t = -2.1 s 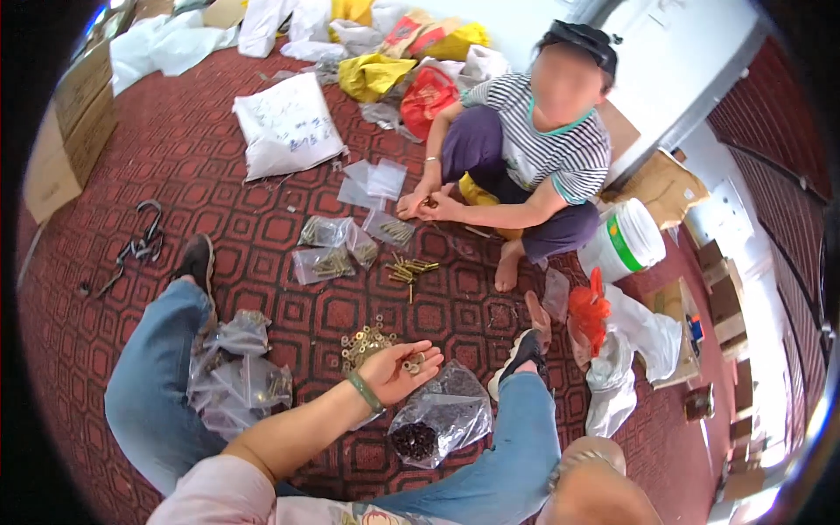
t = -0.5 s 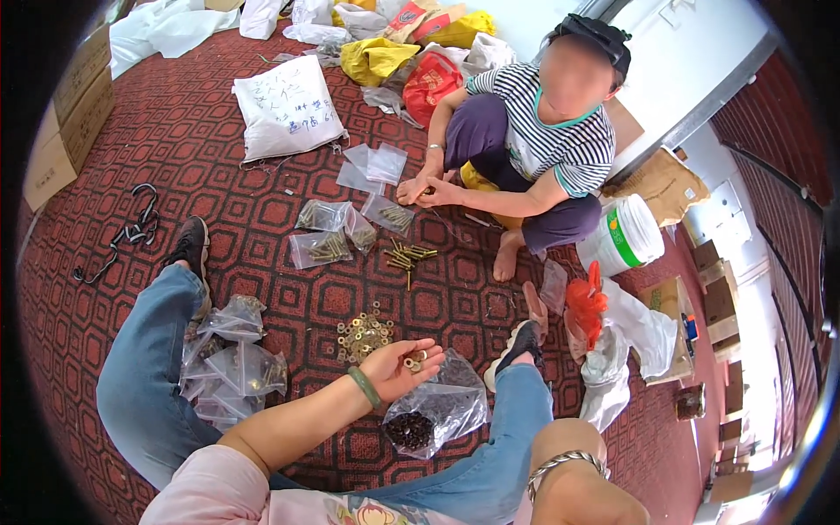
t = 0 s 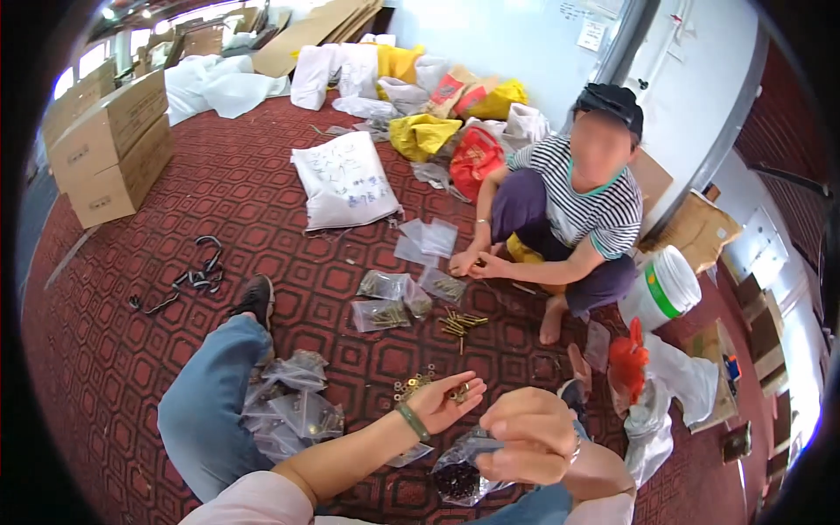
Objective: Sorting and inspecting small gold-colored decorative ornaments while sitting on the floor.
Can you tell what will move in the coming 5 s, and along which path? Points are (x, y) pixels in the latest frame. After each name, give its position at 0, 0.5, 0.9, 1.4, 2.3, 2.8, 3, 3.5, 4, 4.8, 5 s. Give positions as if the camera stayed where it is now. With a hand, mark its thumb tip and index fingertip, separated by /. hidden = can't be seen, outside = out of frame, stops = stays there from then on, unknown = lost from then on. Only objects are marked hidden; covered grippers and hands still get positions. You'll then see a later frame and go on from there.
handful of gold washers: (458, 392) (443, 387) (431, 383) (432, 364) (440, 371) (435, 375) stops
left hand: (456, 382)/(466, 379) (448, 373)/(461, 369) (432, 366)/(445, 363) (426, 358)/(441, 344) (440, 361)/(457, 347) (438, 357)/(457, 347) (438, 352)/(457, 341) (438, 363)/(456, 342) (427, 347)/(450, 342) (423, 340)/(451, 341) (422, 341)/(450, 341)
right hand: (485, 484)/(481, 457) (523, 261)/(515, 301) (523, 369)/(507, 394) (445, 367)/(442, 358) (455, 382)/(449, 361) (459, 383)/(456, 374) (469, 370)/(468, 363) (481, 358)/(475, 342) (491, 348)/(471, 334) stops

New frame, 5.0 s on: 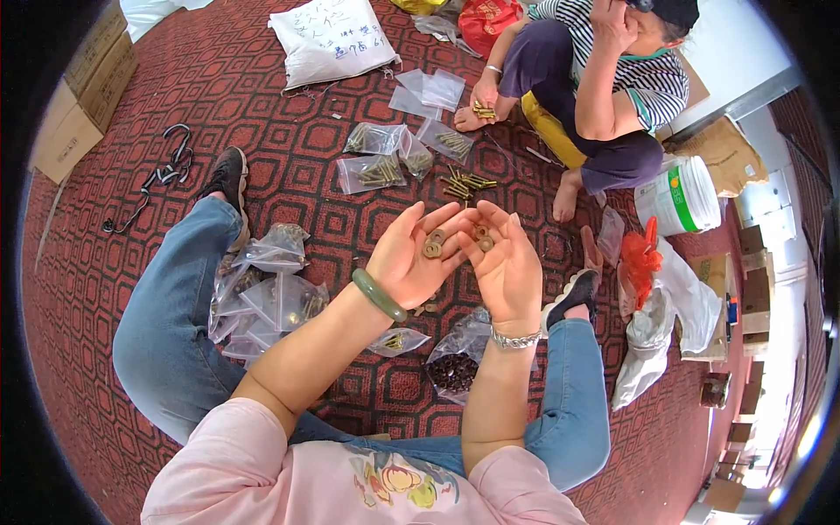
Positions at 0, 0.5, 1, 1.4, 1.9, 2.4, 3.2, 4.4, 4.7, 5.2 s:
handful of gold washers: (433, 244) (412, 239) hidden hidden hidden hidden hidden hidden hidden hidden
gold bolt: (470, 207) (470, 207) (470, 207) (460, 206) (448, 197) (439, 203) stops
left hand: (420, 205)/(456, 207) (411, 215)/(419, 217) (388, 260)/(389, 263) (437, 228)/(435, 230) (427, 213)/(427, 207) (419, 215)/(418, 210) stops
right hand: (514, 216)/(482, 205) (459, 227)/(447, 222) (467, 240)/(466, 241) (453, 228)/(455, 228) (460, 240)/(461, 233) (459, 247)/(460, 240) (443, 235)/(446, 221) (481, 122)/(456, 115) (524, 110)/(499, 98) (492, 212)/(472, 214)

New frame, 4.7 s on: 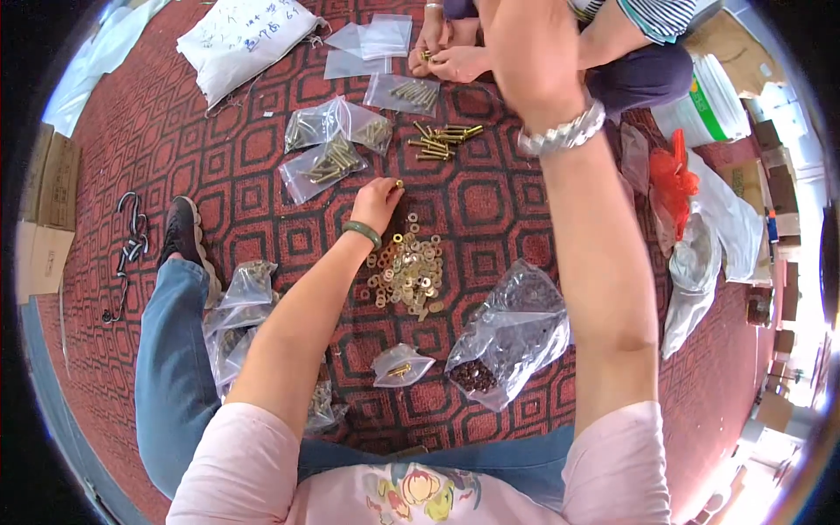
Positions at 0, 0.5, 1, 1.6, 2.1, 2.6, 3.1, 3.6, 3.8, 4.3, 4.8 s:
left hand: (399, 190)/(399, 183) (399, 192)/(398, 185) (401, 195)/(400, 188) (402, 192)/(400, 186) (408, 196)/(408, 193) (381, 168)/(387, 154) (399, 196)/(402, 185) (404, 194)/(403, 187) (402, 191)/(401, 186) stops
right hand: (469, 22)/(425, 17) (485, 164)/(462, 171) (431, 159)/(428, 160) (527, 130)/(515, 143) (392, 187)/(407, 162) (405, 192)/(407, 183) (404, 192)/(405, 185) (472, 166)/(469, 173) (414, 227)/(419, 228) (387, 257)/(398, 248) (484, 176)/(495, 161)

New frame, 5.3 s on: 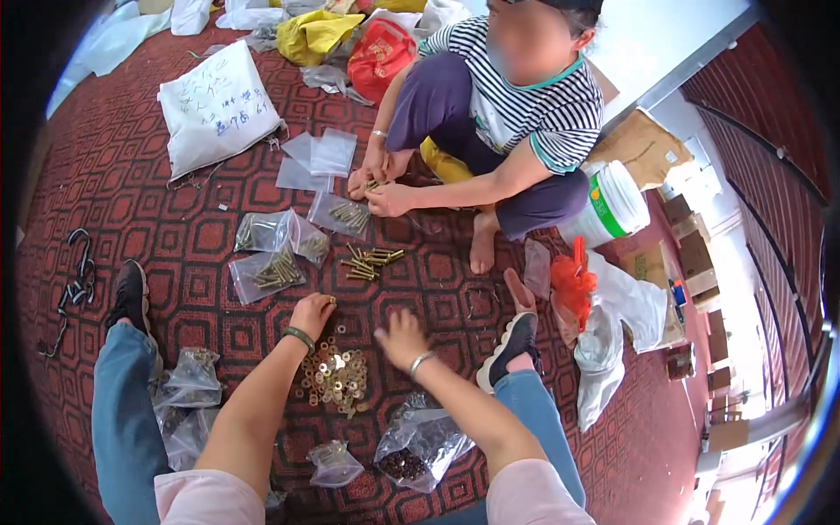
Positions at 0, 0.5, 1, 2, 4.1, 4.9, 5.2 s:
gold bolt: (332, 301) (333, 295) (333, 296) (328, 292) (357, 289) stops
left hand: (329, 302)/(330, 298) (331, 301)/(331, 297) (329, 301)/(328, 296) (327, 305)/(330, 299) (300, 445)/(286, 437) (322, 431)/(314, 437) (334, 462)/(327, 463)
right hand: (379, 327)/(390, 313) (394, 298)/(400, 302) (389, 343)/(395, 341) (331, 301)/(331, 293) (364, 366)/(366, 352) (372, 366)/(371, 361) (369, 364)/(366, 361)

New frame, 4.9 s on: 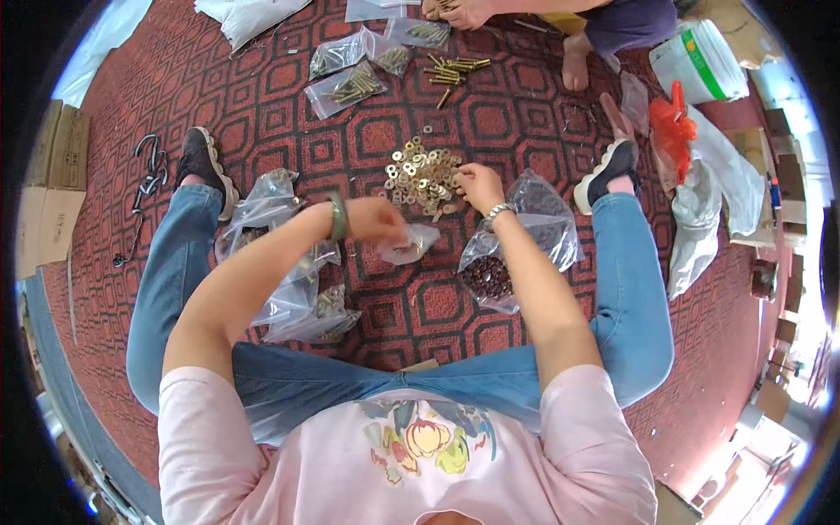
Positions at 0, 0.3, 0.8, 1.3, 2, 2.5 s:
few gold washers: hidden hidden (435, 177) (425, 204) (429, 214) (426, 215)
left hand: (401, 235)/(392, 243) (411, 271)/(404, 275) (427, 175)/(436, 181) (422, 193)/(430, 188) (425, 198)/(434, 198) (427, 199)/(435, 199)
right hand: (460, 176)/(460, 173) (457, 174)/(454, 172) (441, 180)/(439, 174) (461, 205)/(461, 196) (451, 202)/(451, 198) (466, 209)/(467, 203)

